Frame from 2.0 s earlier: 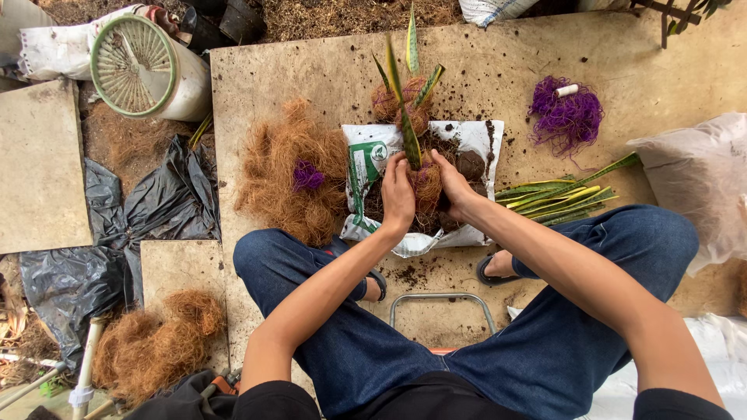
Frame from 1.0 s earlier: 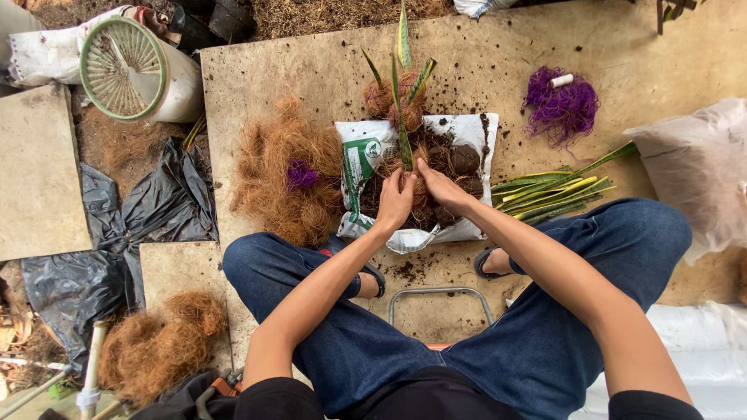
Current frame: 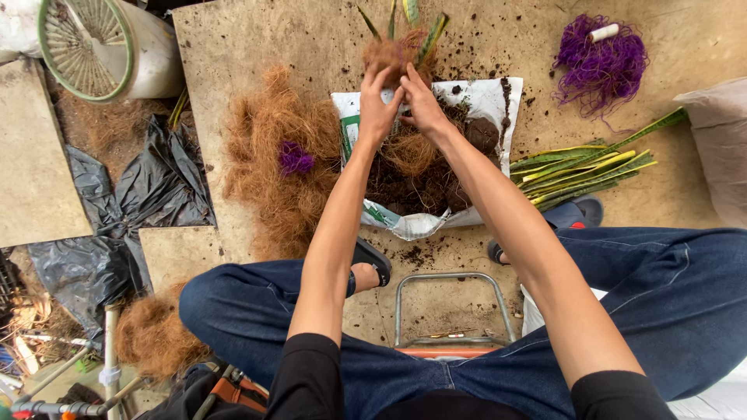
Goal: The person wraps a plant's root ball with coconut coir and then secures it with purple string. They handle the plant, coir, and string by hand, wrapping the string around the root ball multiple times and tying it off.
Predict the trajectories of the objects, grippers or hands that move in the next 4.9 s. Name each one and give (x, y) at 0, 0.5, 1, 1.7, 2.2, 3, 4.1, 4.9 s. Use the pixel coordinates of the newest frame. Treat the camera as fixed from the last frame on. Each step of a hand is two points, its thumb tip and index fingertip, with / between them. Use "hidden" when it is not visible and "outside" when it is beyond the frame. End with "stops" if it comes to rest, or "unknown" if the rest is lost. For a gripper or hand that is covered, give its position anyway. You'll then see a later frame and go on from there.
snake plant with coir-wrapped root ball: (388, 58) hidden hidden hidden hidden hidden hidden outside
small tuft of coconut coir: (410, 153) (410, 153) (424, 141) (428, 157) (435, 170) (422, 176) stops
dark clump of soil: hidden hidden hidden hidden hidden hidden (451, 183) (429, 177)
left hand: (416, 69)/(399, 37) (409, 106)/(402, 83) (408, 128)/(395, 111) (443, 180)/(419, 148) (457, 190)/(425, 151) (416, 183)/(394, 166) (467, 165)/(457, 154) (434, 148)/(425, 158)
right hand: (392, 57)/(398, 38) (433, 114)/(433, 104) (434, 125)/(436, 114) (435, 169)/(432, 134) (440, 191)/(443, 139) (452, 210)/(448, 156) (467, 144)/(435, 162) (450, 150)/(430, 170)

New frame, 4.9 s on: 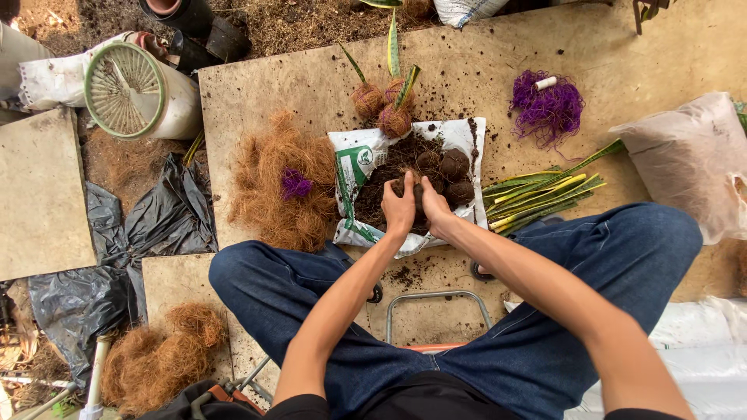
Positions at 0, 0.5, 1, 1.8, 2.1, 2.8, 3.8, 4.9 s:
snake plant with coir-wrapped root ball: (418, 9) (418, 9) (418, 9) (418, 9) (418, 9) (418, 9) (418, 9) outside
dark clump of soil: (407, 189) (419, 178) (384, 169) (366, 186) (361, 193) hidden hidden hidden
left hand: (409, 163)/(403, 175) (435, 166)/(423, 172) (391, 142)/(402, 154) (369, 158)/(358, 175) (373, 174)/(364, 182) (407, 151)/(403, 153) outside outside
right hand: (422, 165)/(409, 186) (438, 159)/(425, 184) (426, 149)/(429, 185) (430, 158)/(430, 192) (434, 143)/(434, 154) (418, 148)/(423, 151) outside outside

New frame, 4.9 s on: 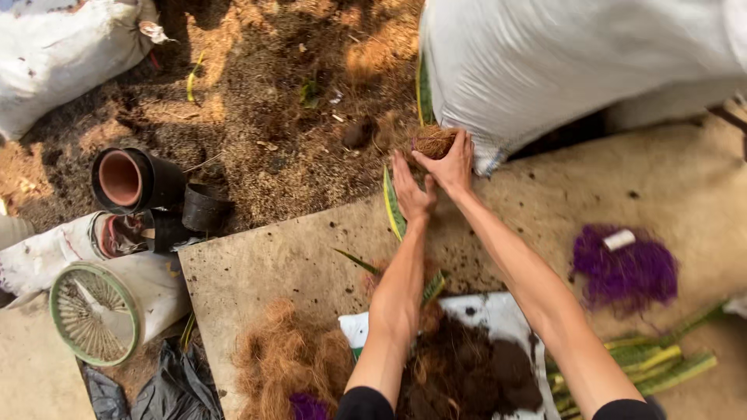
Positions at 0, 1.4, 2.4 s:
snake plant with coir-wrapped root ball: (433, 142) (419, 342) outside
left hand: (438, 146)/(390, 118) (391, 381)/(385, 359) outside
right hand: (385, 137)/(443, 98) (401, 413)/(415, 392) outside

